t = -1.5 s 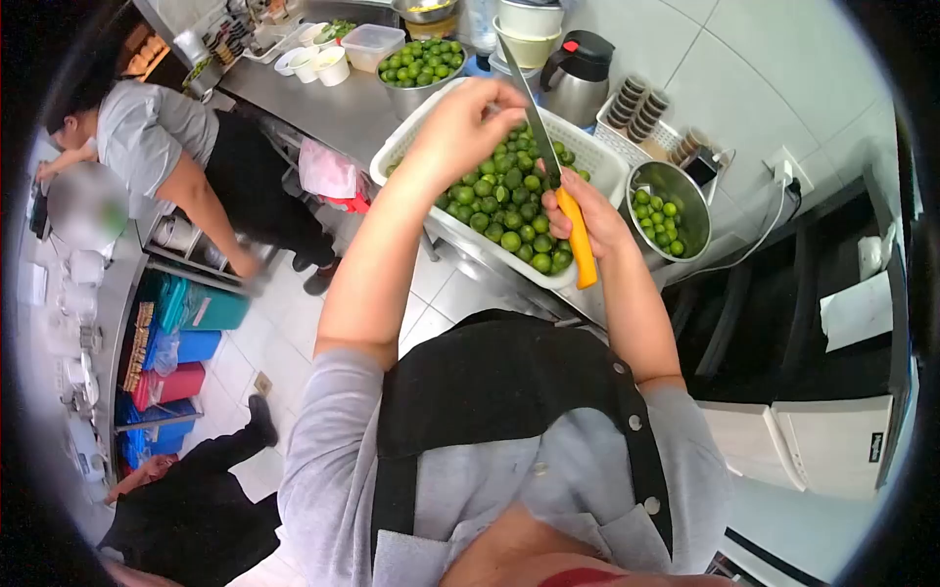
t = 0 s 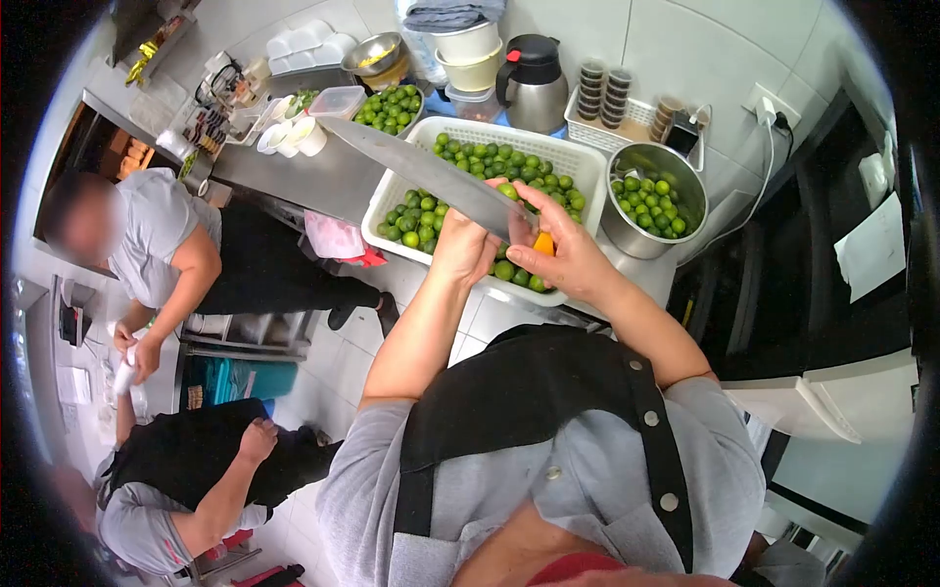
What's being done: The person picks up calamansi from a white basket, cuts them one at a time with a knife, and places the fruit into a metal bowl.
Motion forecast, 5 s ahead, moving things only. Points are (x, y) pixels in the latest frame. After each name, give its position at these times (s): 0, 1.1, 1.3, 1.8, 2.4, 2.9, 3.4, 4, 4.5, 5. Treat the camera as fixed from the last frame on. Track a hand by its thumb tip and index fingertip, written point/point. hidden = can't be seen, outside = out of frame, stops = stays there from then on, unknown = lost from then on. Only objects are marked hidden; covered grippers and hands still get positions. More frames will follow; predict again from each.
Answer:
large knife with yellow handle: (470, 198) (488, 178) (511, 188) (499, 193) (481, 212) (524, 186) (657, 175) (528, 190) (474, 222) (477, 227)
green calamansi: (507, 192) (496, 214) (492, 207) (504, 210) (508, 209) (552, 199) hidden hidden hidden hidden
green calamansi: hidden hidden hidden hidden hidden hidden hidden (534, 213) (507, 215) (508, 223)
left hand: (500, 202)/(502, 181) (500, 220)/(496, 204) (486, 212)/(489, 196) (496, 213)/(500, 197) (500, 218)/(501, 195) (520, 205)/(525, 185) (532, 205)/(528, 188) (528, 215)/(537, 191) (499, 229)/(493, 202) (504, 239)/(504, 218)
right hand: (513, 253)/(518, 185) (524, 233)/(535, 174) (534, 231)/(545, 178) (529, 241)/(527, 202) (522, 267)/(519, 210) (559, 244)/(556, 195) (660, 203)/(665, 185) (566, 256)/(557, 210) (519, 286)/(521, 212) (527, 288)/(518, 221)

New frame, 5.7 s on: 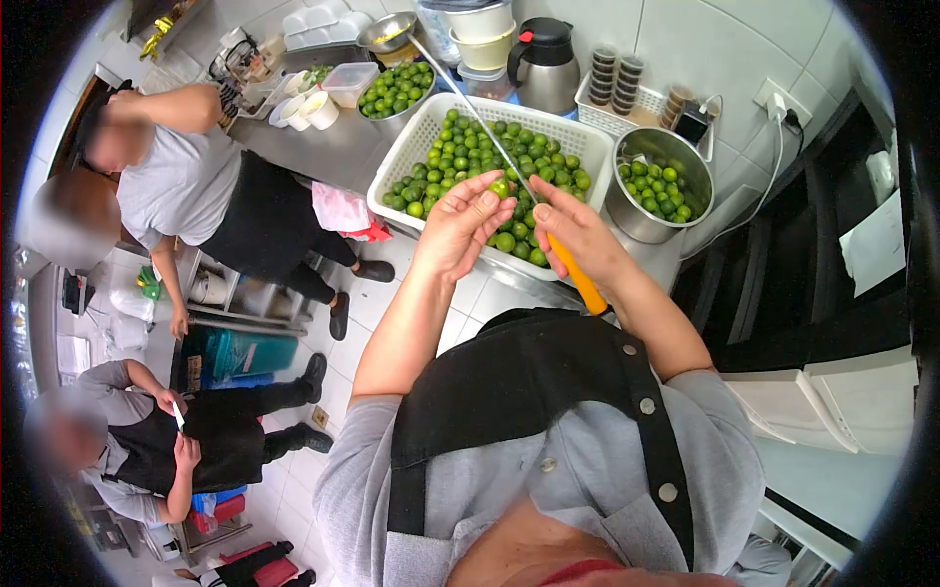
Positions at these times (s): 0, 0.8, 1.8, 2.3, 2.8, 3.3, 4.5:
large knife with yellow handle: (515, 172) (479, 187) (654, 167) (523, 172) (550, 166) (503, 183) (657, 152)
green calamansi: hidden hidden (574, 175) (524, 187) (497, 185) (531, 185) (676, 170)
left hand: (489, 193)/(497, 176) (505, 202)/(505, 176) (579, 191)/(586, 167) (531, 192)/(536, 177) (490, 186)/(497, 170) (529, 197)/(526, 175) (530, 174)/(539, 156)
right hand: (537, 212)/(535, 183) (523, 247)/(520, 189) (658, 191)/(649, 173) (554, 227)/(545, 180) (559, 193)/(550, 175) (532, 238)/(541, 189) (658, 183)/(663, 166)

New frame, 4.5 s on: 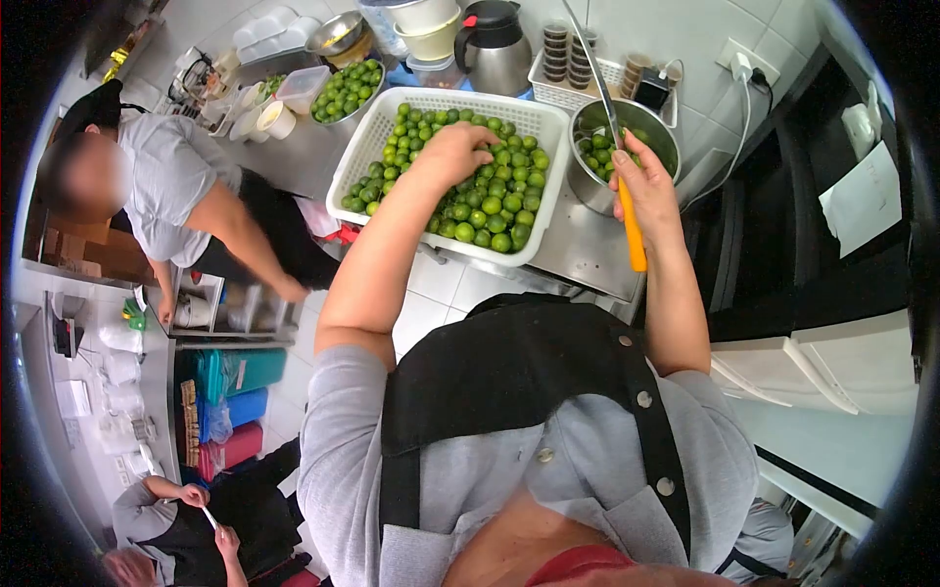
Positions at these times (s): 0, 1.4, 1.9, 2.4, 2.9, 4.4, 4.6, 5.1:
large knife with yellow handle: (613, 123) (533, 132) (498, 134) (477, 142) (524, 127) (479, 166) (507, 145) (597, 119)
green calamansi: hidden hidden (482, 154) (482, 163) (469, 179) (517, 167) (540, 159) (612, 128)
left hand: (485, 160)/(493, 141) (495, 167)/(467, 125) (473, 157)/(482, 136) (479, 164)/(478, 150) (462, 181)/(465, 164) (502, 179)/(508, 155) (529, 171)/(535, 155) (458, 129)/(452, 132)
right hand: (616, 155)/(622, 137) (549, 183)/(544, 157) (532, 183)/(514, 158) (515, 189)/(498, 161) (544, 153)/(528, 150) (527, 222)/(523, 163) (543, 205)/(543, 159) (598, 161)/(610, 124)

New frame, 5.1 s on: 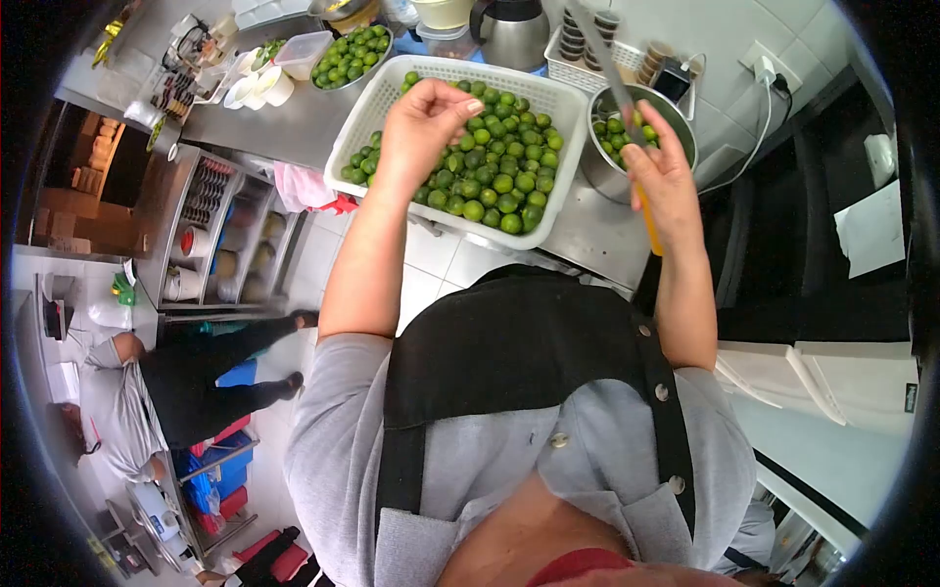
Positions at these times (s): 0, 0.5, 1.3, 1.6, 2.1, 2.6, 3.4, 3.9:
large knife with yellow handle: (624, 106) (630, 114) (549, 123) (445, 137) (378, 219) (343, 286) (361, 228) (416, 124)
green calamansi: hidden hidden (500, 142) (475, 160) (369, 216) (314, 270) (312, 289) (326, 272)
left hand: (476, 102)/(469, 105) (483, 135)/(493, 101) (484, 139)/(505, 122) (472, 171)/(478, 144) (369, 234)/(365, 210) (320, 285)/(310, 264) (315, 296)/(308, 277) (330, 276)/(323, 252)
right hand: (624, 150)/(637, 112) (636, 147)/(643, 130) (578, 173)/(554, 144) (503, 213)/(490, 154) (393, 237)/(378, 202) (344, 308)/(321, 261) (344, 237)/(331, 193) (406, 135)/(399, 92)

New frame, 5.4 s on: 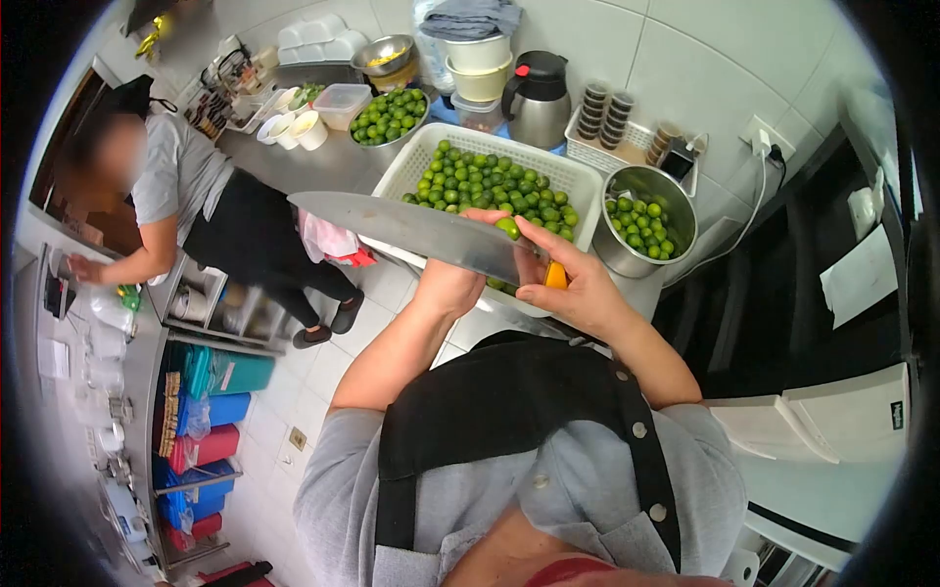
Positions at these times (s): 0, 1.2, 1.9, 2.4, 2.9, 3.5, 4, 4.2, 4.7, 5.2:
large knife with yellow handle: (463, 242) (640, 182) (516, 209) (454, 243) (495, 202) (458, 249) (484, 242) (498, 241) (637, 188) (623, 203)
green calamansi: (507, 227) (659, 227) hidden hidden hidden hidden hidden hidden hidden hidden
green calamansi: hidden hidden (478, 225) (491, 236) (487, 232) (502, 238) (526, 240) (541, 240) hidden hidden
left hand: (495, 232)/(496, 212) (506, 209)/(508, 192) (470, 229)/(481, 206) (485, 252)/(485, 224) (476, 239)/(480, 219) (492, 250)/(489, 226) (516, 255)/(518, 229) (529, 255)/(533, 233) (519, 267)/(529, 245) (523, 242)/(531, 220)
right hand: (520, 299)/(521, 226) (643, 232)/(654, 206) (544, 260)/(529, 219) (504, 304)/(504, 235) (526, 270)/(533, 215) (501, 301)/(508, 234) (529, 300)/(531, 242) (544, 302)/(545, 244) (639, 236)/(651, 199) (630, 248)/(624, 215)

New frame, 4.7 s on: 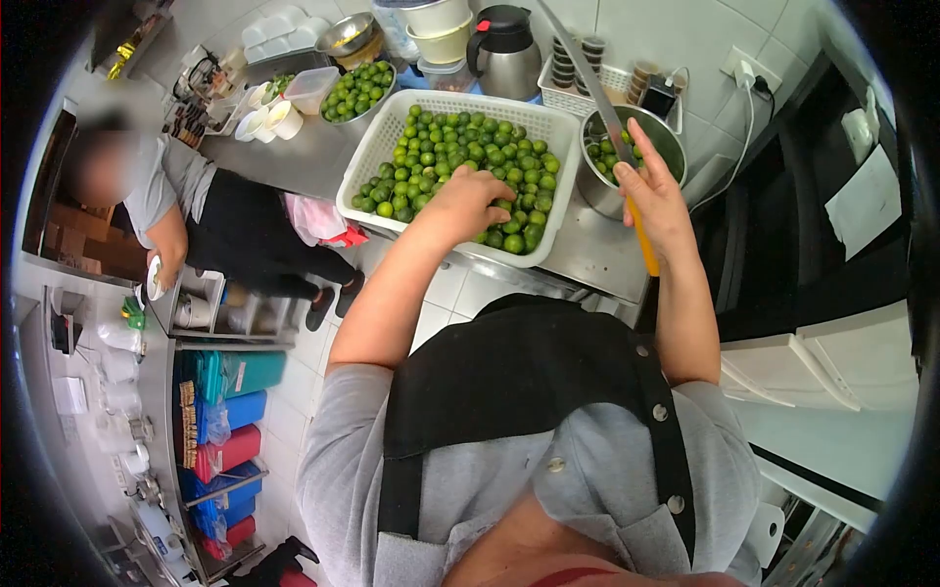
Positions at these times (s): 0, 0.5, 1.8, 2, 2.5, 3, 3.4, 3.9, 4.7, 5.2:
large knife with yellow handle: (611, 120) (597, 136) (468, 165) (445, 192) (431, 204) (467, 183) (621, 111) (563, 124) (483, 144) (460, 183)
green calamansi: hidden (507, 184) (470, 193) (477, 190) (475, 192) (510, 195) (639, 131) hidden hidden hidden
green calamansi: hidden hidden hidden hidden hidden hidden hidden (499, 163) (466, 186) (501, 180)
left hand: (500, 218)/(508, 195) (498, 190)/(503, 166) (464, 197)/(466, 178) (471, 202)/(469, 178) (467, 205)/(464, 180) (497, 202)/(499, 182) (497, 180)/(503, 161) (501, 175)/(501, 151) (461, 194)/(461, 175) (495, 191)/(493, 171)
right hand: (618, 168)/(629, 132) (609, 180)/(601, 150) (509, 214)/(508, 175) (492, 242)/(494, 188) (486, 249)/(483, 177) (519, 243)/(511, 190) (629, 162)/(648, 124) (586, 187)/(582, 150) (512, 191)/(508, 156) (507, 231)/(509, 173)

